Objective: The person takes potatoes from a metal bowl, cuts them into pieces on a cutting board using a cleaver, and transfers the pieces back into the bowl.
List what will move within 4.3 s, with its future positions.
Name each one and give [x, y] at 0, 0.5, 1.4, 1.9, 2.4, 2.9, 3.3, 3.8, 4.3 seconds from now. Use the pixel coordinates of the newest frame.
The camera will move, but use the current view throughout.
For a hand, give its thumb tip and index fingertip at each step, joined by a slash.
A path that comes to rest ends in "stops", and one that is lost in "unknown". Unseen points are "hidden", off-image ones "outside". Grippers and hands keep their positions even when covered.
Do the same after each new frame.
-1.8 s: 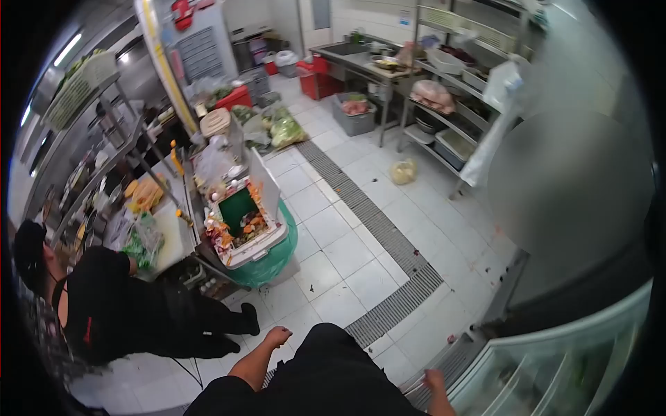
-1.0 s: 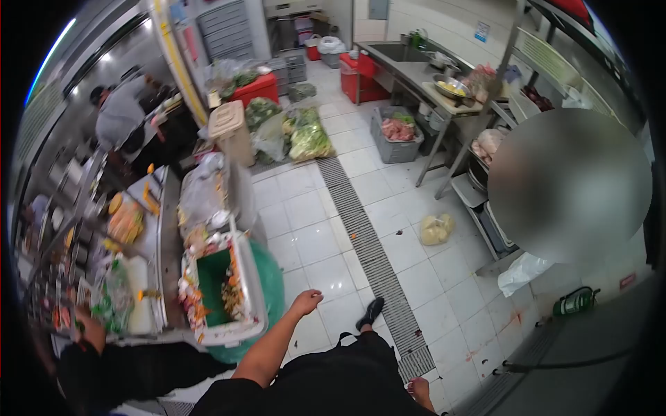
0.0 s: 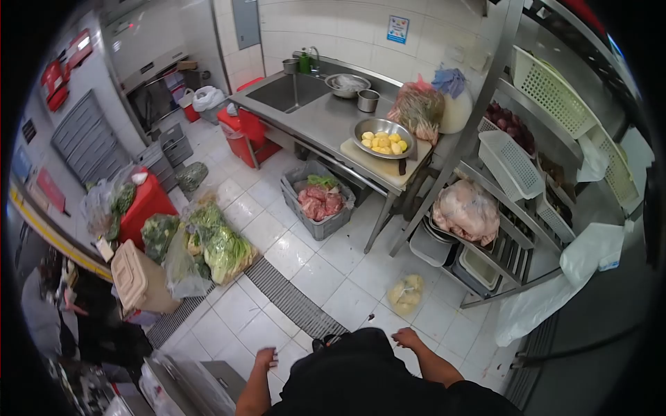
large metal bowl of potatoes: [383, 139] [383, 139] [353, 131] [328, 119] stops
cleaver with dark handle: [403, 164] [403, 164] [403, 164] [409, 155] [413, 156] [401, 155] [396, 169] [386, 164] [385, 158]
peeled potato: hidden hidden [351, 134] [351, 134] [332, 116] [378, 155] [378, 152] stops
left hand: [274, 347]/[274, 347] [339, 201]/[340, 205] [326, 128]/[326, 130] [296, 115]/[285, 111] [332, 121]/[333, 114] [378, 155]/[381, 145] [375, 152]/[378, 144] stops
right hand: [390, 337]/[394, 340] [391, 297]/[390, 299] [395, 215]/[393, 218] [400, 159]/[408, 156] [406, 154]/[415, 151] [399, 152]/[403, 154] [399, 167]/[403, 170] [391, 160]/[394, 164] [391, 155]/[394, 157]

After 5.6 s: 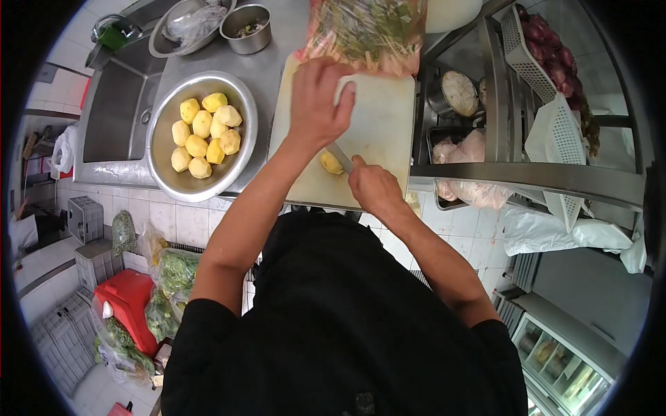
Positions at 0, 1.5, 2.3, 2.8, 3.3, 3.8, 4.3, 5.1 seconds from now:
cleaver with dark handle: [339, 156] [364, 159] [331, 153] [324, 153] [410, 155] [392, 138] [360, 117] [423, 169]
peeled potato: [332, 162] [313, 162] [333, 172] stops
potato piece: hidden [371, 125] [371, 125] [371, 125] [371, 125] [366, 132] [360, 135] [339, 115]
left hand: [350, 91]/[347, 74] [317, 174]/[310, 150] [329, 183]/[326, 172] [328, 182]/[326, 172] [364, 130]/[371, 114] [360, 139]/[356, 125] [340, 155]/[337, 152] [343, 125]/[345, 111]
right hand: [357, 173]/[360, 171] [388, 194]/[392, 190] [359, 188]/[364, 185] [355, 184]/[358, 180] [414, 191]/[415, 188] [404, 178]/[408, 170] [379, 149]/[385, 145] [420, 197]/[418, 197]

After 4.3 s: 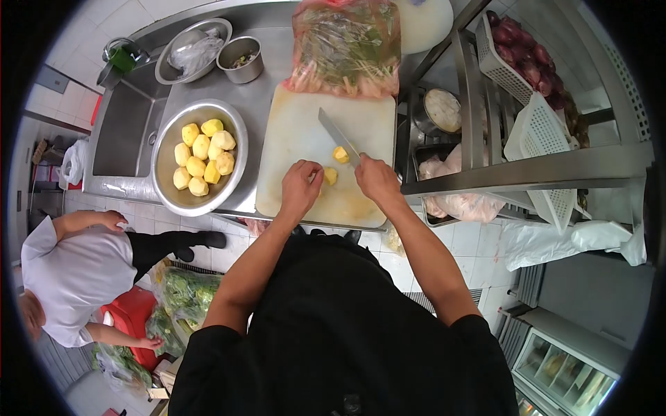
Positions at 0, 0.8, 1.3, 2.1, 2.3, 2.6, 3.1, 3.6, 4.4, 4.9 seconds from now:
cleaver with dark handle: [339, 138] [403, 185] [406, 175] [395, 173] [391, 172] [392, 175] [387, 174] [380, 179] [330, 161] [323, 144]
potato piece: [340, 155] [321, 137] hidden hidden hidden hidden hidden hidden hidden hidden
potato piece: [330, 176] [330, 176] [330, 176] [329, 175] [319, 171] [305, 165] hidden hidden hidden hidden
peeled potato: [198, 186] [198, 186] [198, 186] [198, 186] [198, 186] [198, 186] [197, 190] [196, 193] [322, 176] [323, 176]
left hand: [321, 174]/[319, 172] [324, 147]/[326, 133] [196, 157]/[202, 148] [335, 193]/[332, 168] [337, 181]/[330, 170] [311, 166]/[302, 166] [193, 181]/[186, 187] [200, 183]/[189, 182] [317, 188]/[313, 172] [319, 184]/[316, 173]
right hand: [357, 166]/[364, 163] [401, 212]/[400, 213] [407, 205]/[406, 204] [398, 202]/[398, 203] [395, 203]/[396, 202] [393, 205]/[393, 205] [390, 204]/[390, 203] [385, 214]/[387, 207] [350, 200]/[358, 198] [344, 188]/[350, 186]

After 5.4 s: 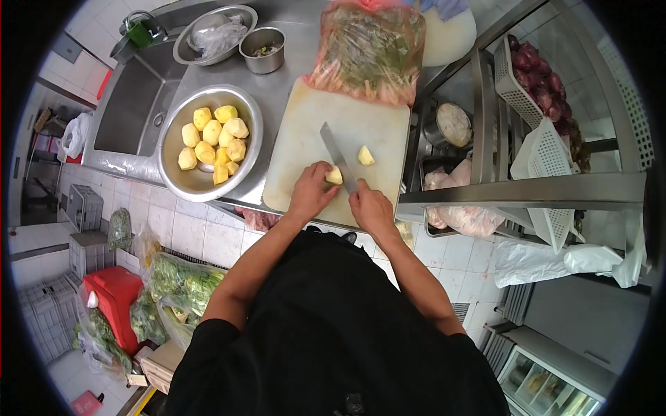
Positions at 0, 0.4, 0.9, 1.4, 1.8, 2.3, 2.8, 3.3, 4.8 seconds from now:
cleaver with dark handle: [338, 159] [366, 161] [336, 155] [397, 152] [398, 170] [366, 142] [351, 144] [402, 177] [396, 181]
potato piece: [365, 156] [365, 156] [365, 156] [365, 156] [358, 155] [352, 161] [352, 161] [352, 155] hidden
left hand: [335, 185]/[332, 169] [337, 178]/[337, 161] [316, 181]/[313, 175] [354, 165]/[354, 151] [363, 145]/[350, 146] [339, 162]/[336, 159] [329, 177]/[325, 168] [354, 167]/[350, 149] [309, 183]/[313, 167]
right hand: [354, 194]/[360, 190] [379, 199]/[386, 193] [357, 186]/[361, 182] [399, 186]/[404, 186] [402, 203]/[405, 204] [380, 180]/[385, 175] [369, 176]/[373, 172] [404, 207]/[403, 205] [396, 213]/[396, 212]

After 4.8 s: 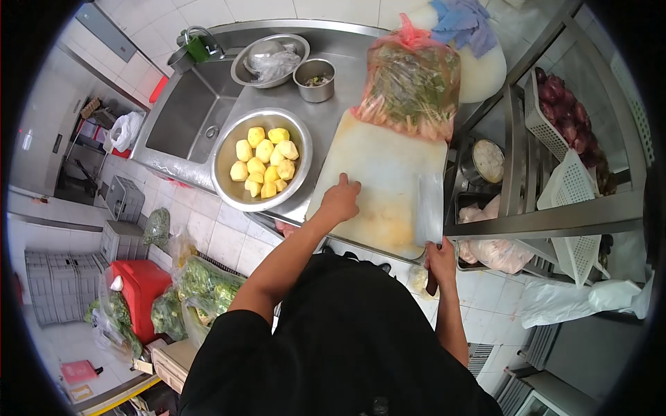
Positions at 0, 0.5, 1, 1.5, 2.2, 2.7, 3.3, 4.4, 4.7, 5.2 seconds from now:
cleaver with dark handle: [430, 212] [429, 211] [424, 210] [418, 205] [383, 187] [376, 185] [394, 189] [423, 194] [437, 211] [447, 210]
peeled potato: [238, 171] [238, 171] [242, 165] [373, 196] [376, 199] [376, 201] [377, 198] [388, 194] [362, 172] hidden
left hand: [350, 207]/[355, 193] [262, 183]/[250, 171] [240, 163]/[237, 159] [370, 208]/[372, 183] [371, 207]/[371, 196] [371, 207]/[370, 196] [371, 204]/[368, 181] [382, 204]/[390, 182] [361, 179]/[362, 167] [370, 175]/[369, 161]
right hand: [427, 242]/[428, 242] [428, 239]/[429, 240] [426, 243]/[426, 235] [423, 238]/[429, 235] [395, 224]/[402, 223] [390, 220]/[396, 217] [404, 225]/[411, 224] [422, 228]/[427, 227] [432, 242]/[433, 241] [440, 240]/[440, 242]

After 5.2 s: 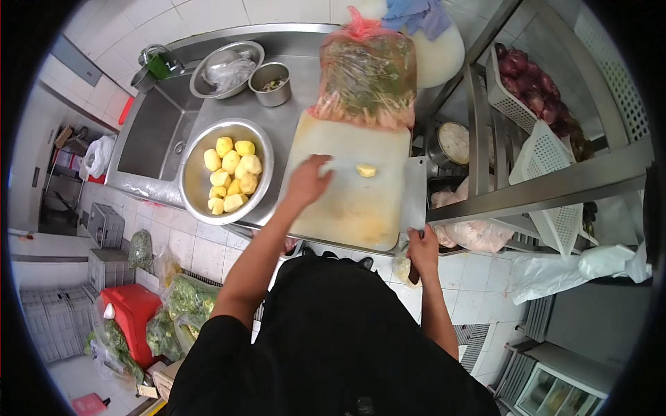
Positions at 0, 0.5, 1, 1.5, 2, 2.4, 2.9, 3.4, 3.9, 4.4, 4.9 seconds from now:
cleaver with dark handle: [414, 198] [413, 217] [384, 191] [387, 197] [351, 186] [352, 166] [342, 181] [349, 182] [367, 177] [329, 157] [333, 183]
potato piece: [366, 171] [310, 160] hidden hidden hidden hidden hidden hidden hidden hidden hidden
peeled potato: [220, 178] [220, 178] [221, 178] [288, 169] [341, 198] [343, 198] [342, 198] [337, 192] [338, 200] [329, 202] [329, 204]
left hand: [330, 172]/[328, 158] [311, 167]/[311, 150] [226, 179]/[217, 172] [293, 177]/[287, 163] [339, 210]/[336, 195] [339, 208]/[337, 196] [340, 208]/[337, 195] [342, 200]/[337, 186] [338, 207]/[339, 193] [305, 206]/[302, 203] [328, 214]/[324, 199]
right hand: [411, 229]/[411, 230] [411, 249]/[411, 249] [389, 226]/[390, 226] [392, 230]/[397, 231] [364, 223]/[371, 224] [363, 212]/[372, 213] [360, 215]/[367, 211] [363, 212]/[369, 208] [375, 212]/[382, 210] [349, 201]/[355, 197] [352, 215]/[356, 209]

